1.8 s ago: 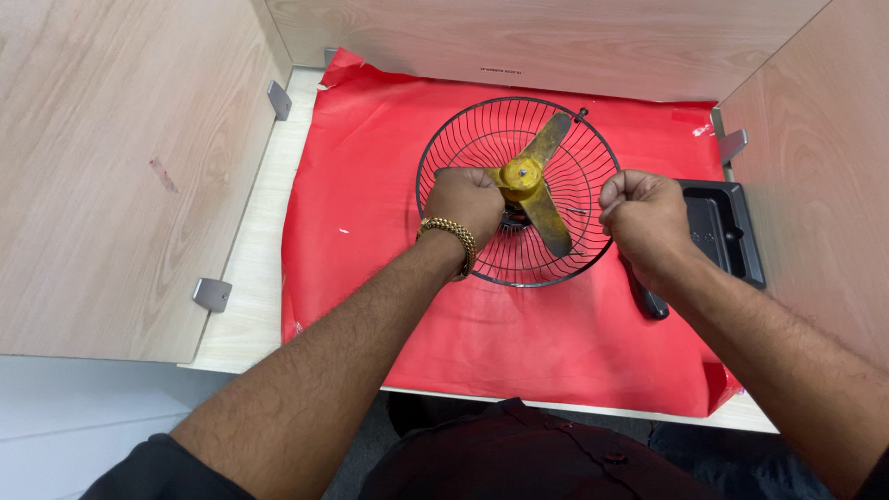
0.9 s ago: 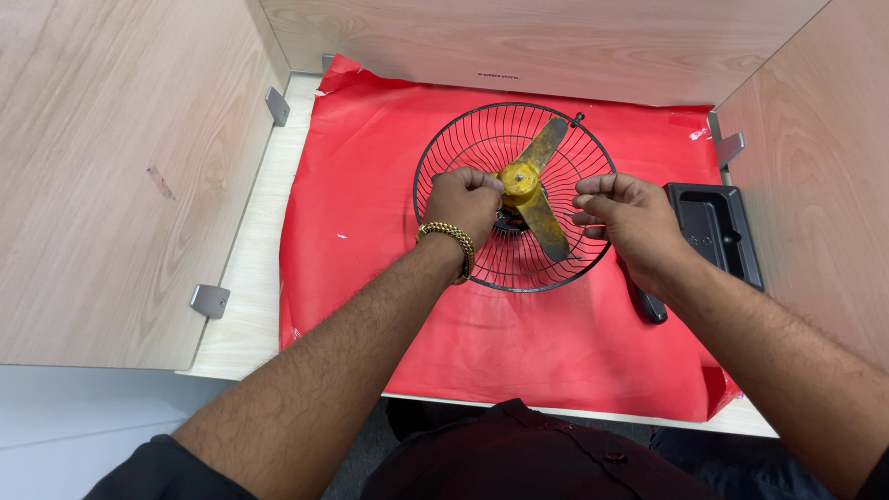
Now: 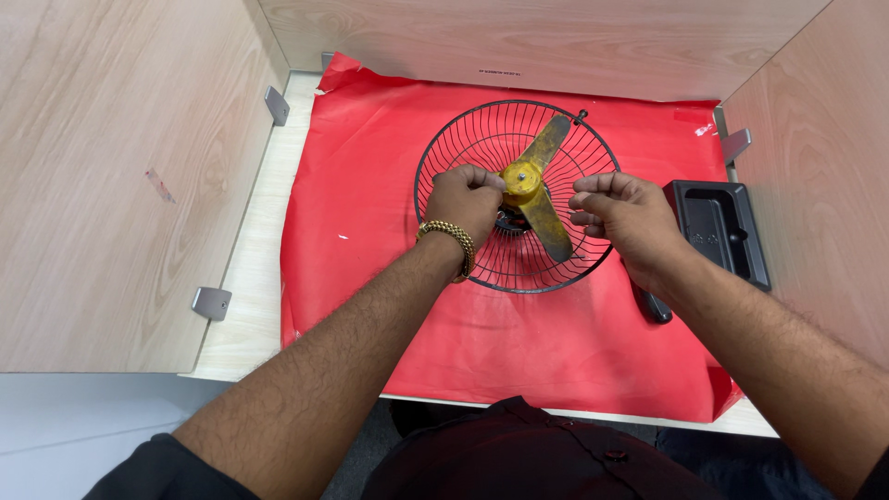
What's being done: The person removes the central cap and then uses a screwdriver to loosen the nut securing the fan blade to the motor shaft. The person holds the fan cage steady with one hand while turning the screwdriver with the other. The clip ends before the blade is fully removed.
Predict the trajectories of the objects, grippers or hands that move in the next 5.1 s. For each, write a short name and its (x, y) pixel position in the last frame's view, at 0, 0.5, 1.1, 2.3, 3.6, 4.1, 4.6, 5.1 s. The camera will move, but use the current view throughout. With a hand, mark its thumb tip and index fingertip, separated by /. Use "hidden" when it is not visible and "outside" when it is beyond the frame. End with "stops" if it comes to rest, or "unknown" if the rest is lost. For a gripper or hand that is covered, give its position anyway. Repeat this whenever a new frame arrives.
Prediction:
yellow three-wing fan blade: (521, 179) (524, 185) (542, 190) (563, 151) (614, 170) stops
black-handled screwdriver: (646, 297) (646, 297) (646, 297) (646, 297) (646, 297) (643, 269) (655, 227) (778, 139)
black wire fan cage with motor: (515, 208) (515, 208) (515, 208) (515, 208) (529, 191) stops
left hand: (493, 191)/(499, 188) (488, 180)/(472, 152) (540, 186)/(514, 174) (539, 136)/(510, 135) (533, 210)/(522, 185) (526, 212)/(513, 182) (536, 226)/(513, 191) (535, 200)/(524, 184)
right hand: (582, 198)/(578, 190) (585, 196)/(581, 187) (570, 193)/(566, 187) (596, 184)/(601, 205) (617, 244)/(644, 237) (628, 277)/(651, 269) (659, 245)/(681, 236) (811, 104)/(860, 129)

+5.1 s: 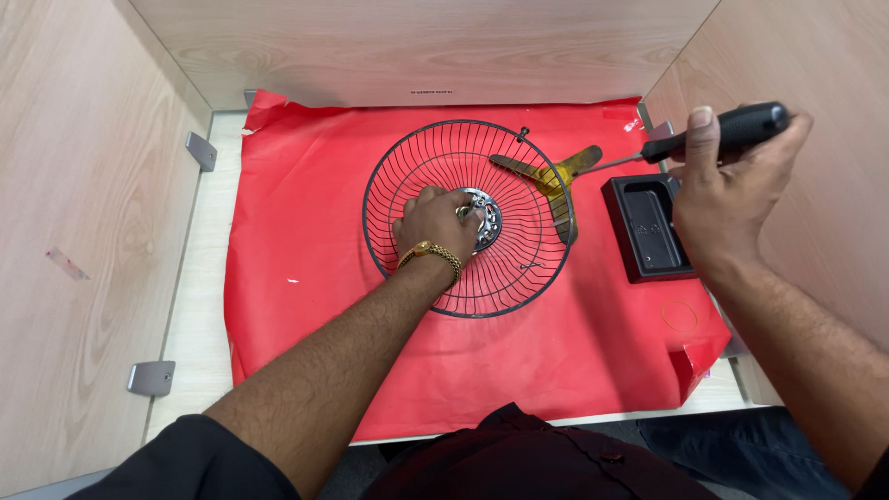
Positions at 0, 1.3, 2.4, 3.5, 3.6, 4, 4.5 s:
black-handled screwdriver: (672, 146) (548, 158) (504, 147) (509, 160) (507, 159) (503, 167) (502, 173)
left hand: (479, 217)/(467, 203) (478, 242)/(464, 205) (473, 244)/(471, 201) stops
right hand: (700, 107)/(744, 124) (563, 143)/(609, 118) (532, 116)/(549, 72) (535, 119)/(560, 100) (544, 118)/(567, 89) (549, 131)/(562, 102) (536, 135)/(555, 110)

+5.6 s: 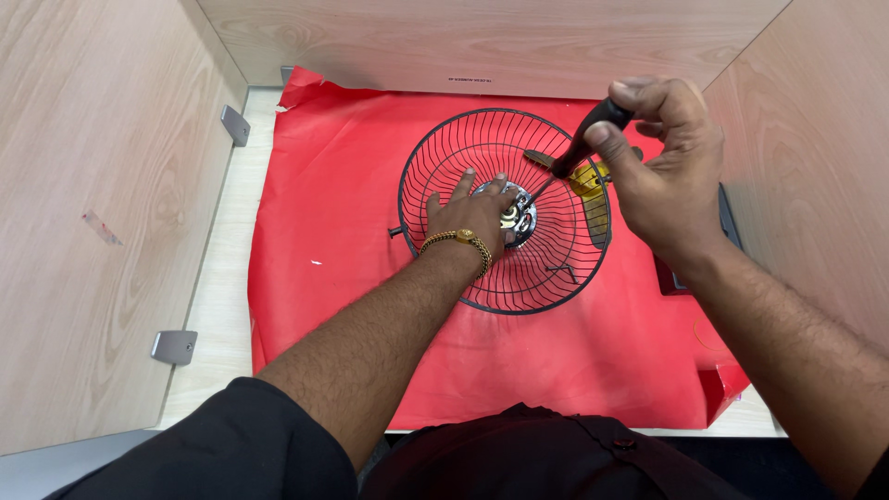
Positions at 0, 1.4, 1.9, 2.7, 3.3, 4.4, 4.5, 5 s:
black-handled screwdriver: (574, 156) (571, 157) (572, 158) (567, 164) (566, 160) (563, 161) (561, 160) (562, 170)
right hand: (599, 128)/(619, 106) (613, 124)/(632, 99) (592, 129)/(619, 110) (585, 132)/(611, 110) (606, 134)/(606, 100) (606, 135)/(611, 110) (599, 136)/(604, 110) (574, 142)/(597, 114)

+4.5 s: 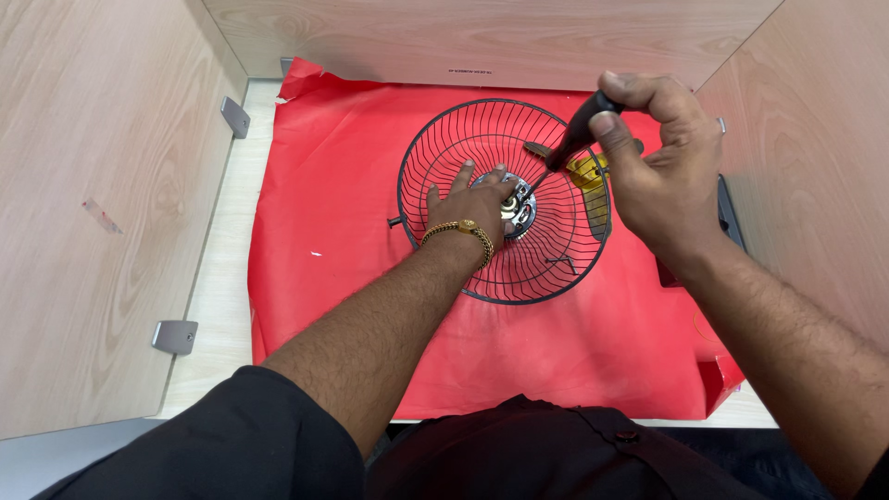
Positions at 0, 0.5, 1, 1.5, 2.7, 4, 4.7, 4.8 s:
right hand: (605, 124)/(611, 97) (580, 131)/(604, 102) (605, 118)/(613, 81) (596, 105)/(597, 78) (591, 97)/(616, 95) (619, 113)/(620, 90) (596, 108)/(623, 93) (604, 103)/(624, 104)

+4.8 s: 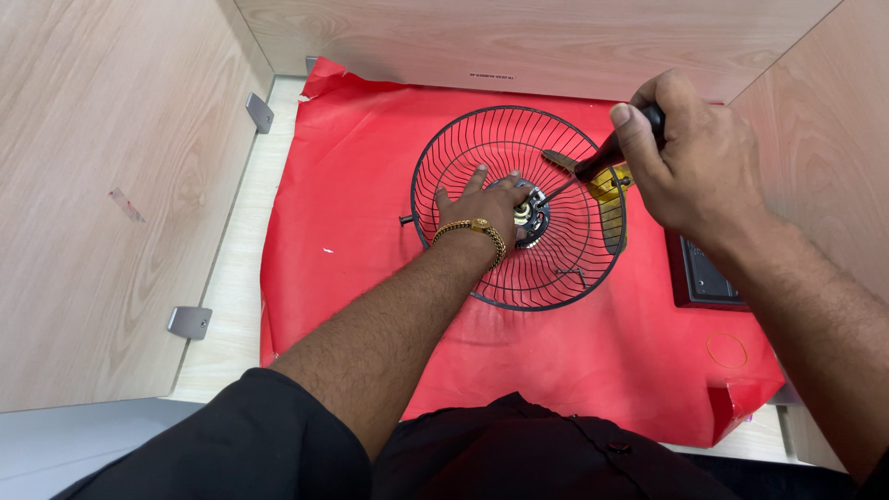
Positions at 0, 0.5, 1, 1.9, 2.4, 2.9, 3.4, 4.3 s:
right hand: (623, 112)/(644, 115) (618, 109)/(642, 94) (623, 120)/(639, 99) (626, 111)/(639, 93) (638, 96)/(641, 90) (626, 106)/(648, 106) (605, 120)/(647, 101) (615, 126)/(647, 111)

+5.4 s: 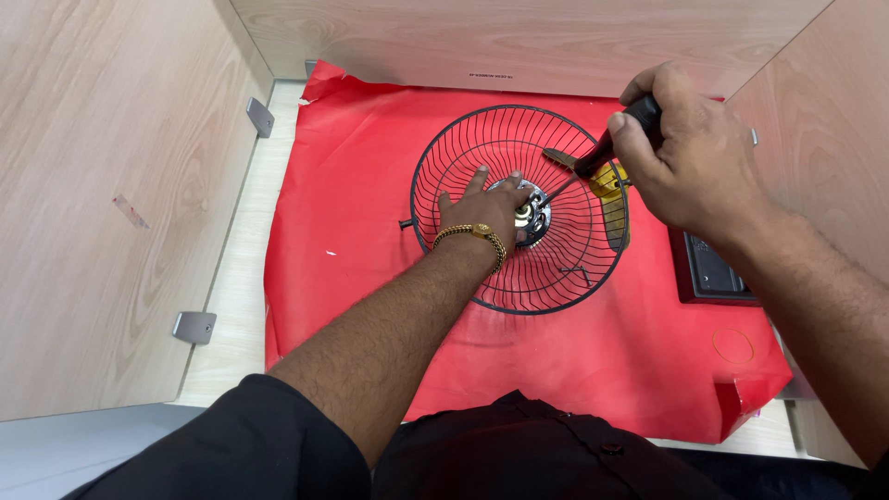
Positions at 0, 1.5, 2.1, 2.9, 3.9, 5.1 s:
right hand: (618, 118)/(637, 96) (624, 126)/(643, 93) (605, 118)/(640, 96) (616, 109)/(649, 102) (599, 117)/(639, 110) (608, 147)/(616, 126)

